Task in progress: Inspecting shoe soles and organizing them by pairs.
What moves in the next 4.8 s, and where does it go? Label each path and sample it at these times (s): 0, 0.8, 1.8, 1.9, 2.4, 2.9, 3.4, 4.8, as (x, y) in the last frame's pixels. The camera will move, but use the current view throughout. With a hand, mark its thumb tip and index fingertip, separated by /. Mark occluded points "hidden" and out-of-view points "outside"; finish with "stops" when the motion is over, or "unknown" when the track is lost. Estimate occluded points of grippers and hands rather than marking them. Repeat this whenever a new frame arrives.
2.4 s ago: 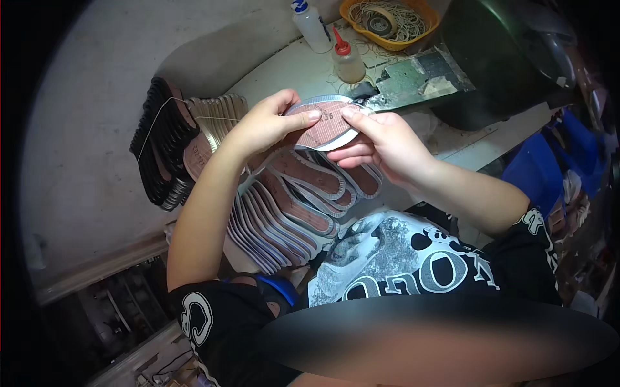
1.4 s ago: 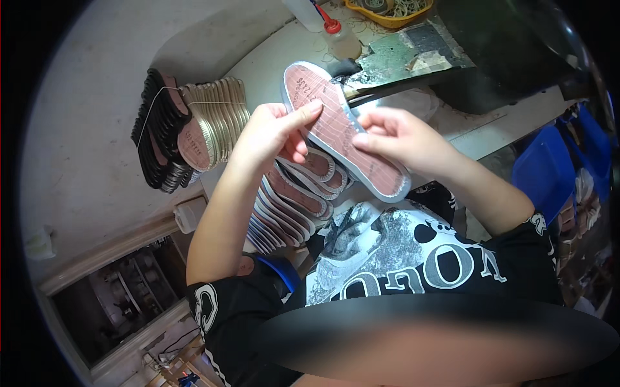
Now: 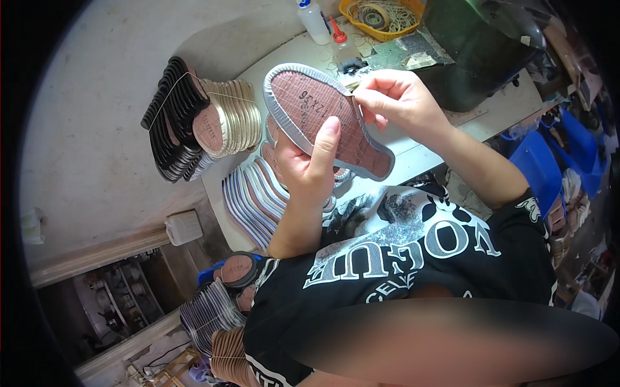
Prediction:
pink insole with silver edging: (325, 121) (339, 108) (334, 128) (345, 120) (298, 128) (327, 130) stops
pink insole with silver edging: hidden hidden hidden hidden hidden (237, 208) (309, 155) (345, 112)
left hand: (329, 121)/(320, 106) (355, 122)/(342, 114) (310, 86)/(318, 101) (325, 83)/(323, 101) (249, 111)/(276, 132) (244, 211)/(231, 221) (316, 180)/(306, 158) (314, 78)/(311, 76)
right hand: (361, 97)/(357, 110) (357, 100)/(362, 107) (374, 160)/(369, 174) (383, 153)/(375, 166) (365, 152)/(368, 165) (353, 169)/(368, 166) (344, 171)/(343, 154) (381, 93)/(367, 109)

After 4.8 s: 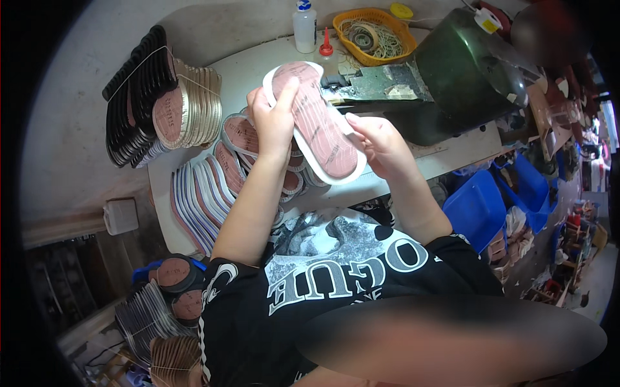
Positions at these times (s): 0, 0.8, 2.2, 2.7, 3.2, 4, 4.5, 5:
pink insole with silver edging: (315, 124) (317, 93) (294, 142) (340, 137) (319, 112) (324, 104) (316, 108) (302, 137)
left hand: (292, 82)/(288, 79) (299, 82)/(299, 52) (310, 113)/(307, 123) (316, 100)/(297, 124) (303, 91)/(297, 97) (311, 101)/(314, 88) (302, 101)/(295, 99) (309, 108)/(297, 120)
right hand: (358, 113)/(338, 126) (317, 112)/(300, 120) (324, 99)/(314, 112) (344, 164)/(331, 162) (322, 111)/(308, 113) (325, 112)/(311, 118) (335, 105)/(311, 116) (328, 106)/(313, 120)

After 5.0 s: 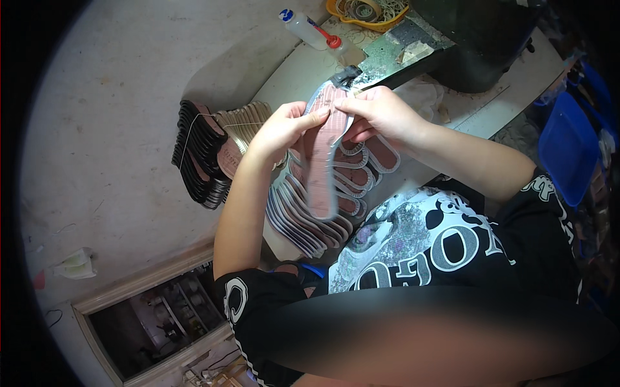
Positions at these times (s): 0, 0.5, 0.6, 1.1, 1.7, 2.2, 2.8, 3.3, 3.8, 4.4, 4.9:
pink insole with silver edging: (323, 145) (355, 135) (358, 132) (333, 107) (293, 156) stops
pink insole with silver edging: hidden hidden hidden hidden (275, 218) (275, 185) (327, 163) (364, 159) (342, 138) (346, 116) (332, 103)
left hand: (326, 108)/(325, 121) (335, 121)/(330, 142) (336, 123)/(329, 139) (308, 95)/(307, 113) (287, 225)/(282, 232) (293, 195)/(258, 196) (298, 154)/(302, 130) (326, 133)/(338, 111) (308, 123)/(304, 108) (311, 86)/(314, 81) (293, 72)/(272, 76)
right hand: (338, 101)/(336, 118) (357, 141)/(353, 139) (363, 140)/(357, 140) (366, 116)/(363, 129) (356, 176)/(358, 162) (352, 216)/(350, 204) (347, 177)/(336, 166) (354, 140)/(339, 139) (342, 132)/(356, 143) (375, 119)/(374, 139) (353, 117)/(345, 133)

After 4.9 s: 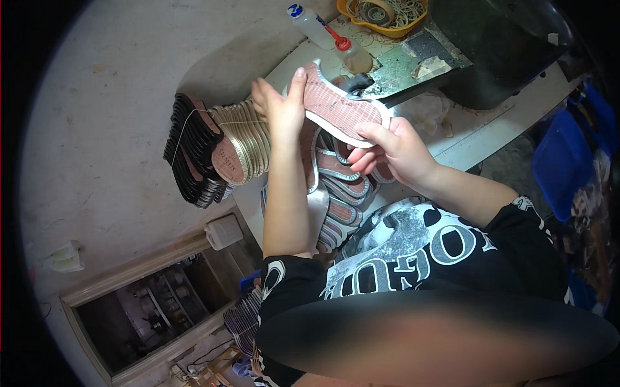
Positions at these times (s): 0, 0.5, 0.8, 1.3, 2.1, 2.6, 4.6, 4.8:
pink insole with silver edging: (339, 108) (325, 110) (314, 116) (313, 140) (331, 158) (362, 148) (332, 118) (330, 122)
left hand: (301, 72)/(278, 73) (330, 99)/(320, 95) (331, 104)/(317, 107) (332, 105)/(326, 115) (330, 102)/(332, 116) (323, 92)/(316, 121) (318, 107)/(314, 101) (315, 113)/(311, 115)
right hand: (362, 126)/(351, 140) (343, 108)/(334, 125) (351, 98)/(337, 113) (347, 94)/(336, 106) (341, 97)/(333, 103) (370, 177)/(363, 167) (354, 108)/(342, 129) (353, 107)/(341, 126)

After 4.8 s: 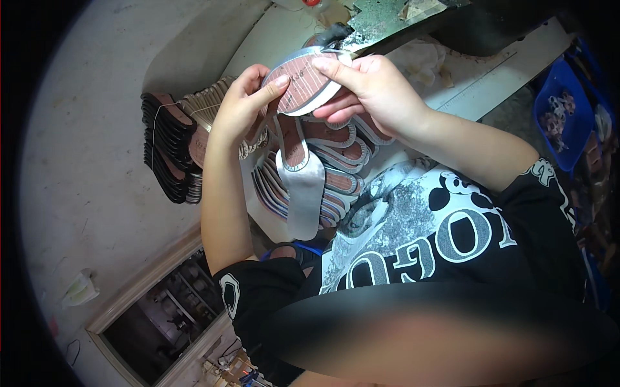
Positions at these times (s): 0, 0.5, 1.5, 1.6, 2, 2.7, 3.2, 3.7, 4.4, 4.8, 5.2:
pink insole with silver edging: (302, 84) (314, 121) (327, 87) (316, 88) (327, 130) (311, 137) (302, 126) (322, 117) (324, 65) (287, 133) (278, 123)
pink insole with silver edging: hidden hidden hidden hidden hidden hidden hidden hidden hidden (267, 197) (257, 204)
left hand: (285, 78)/(282, 81) (307, 85)/(309, 102) (294, 67)/(294, 92) (282, 80)/(288, 90) (323, 125)/(311, 100) (316, 134)/(317, 114) (333, 126)/(333, 117) (293, 102)/(283, 88) (278, 39)/(281, 46) (254, 184)/(251, 194) (264, 200)/(241, 210)
right hand: (322, 62)/(314, 86) (324, 70)/(317, 83) (364, 111)/(355, 114) (360, 123)/(353, 126) (358, 114)/(361, 99) (342, 105)/(353, 102) (350, 95)/(351, 94) (375, 85)/(368, 66) (365, 76)/(361, 90) (327, 144)/(316, 118) (365, 169)/(357, 159)

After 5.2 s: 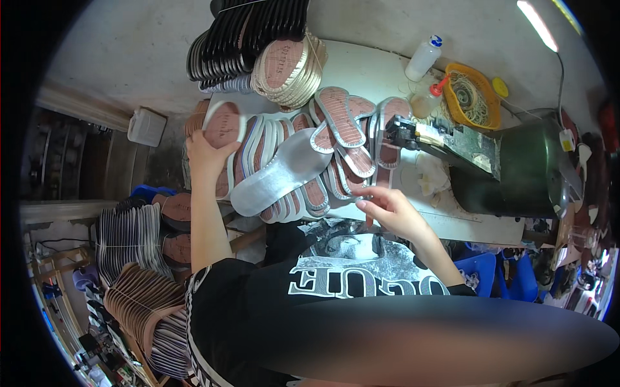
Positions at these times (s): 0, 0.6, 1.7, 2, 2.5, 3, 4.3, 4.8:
pink insole with silver edging: (223, 140) (400, 152) (410, 148) (418, 141) (416, 129) (397, 115) (418, 166) (414, 140)
left hand: (234, 145)/(204, 129) (413, 142)/(400, 109) (402, 104)/(398, 104) (413, 92)/(408, 95) (417, 117)/(422, 95) (407, 121)/(393, 108) (423, 120)/(393, 129) (425, 127)/(415, 117)
right hand: (361, 204)/(355, 193) (414, 190)/(406, 186) (449, 164)/(428, 172) (430, 184)/(410, 184) (426, 140)/(405, 137) (436, 131)/(405, 134) (424, 184)/(412, 174) (429, 148)/(412, 143)

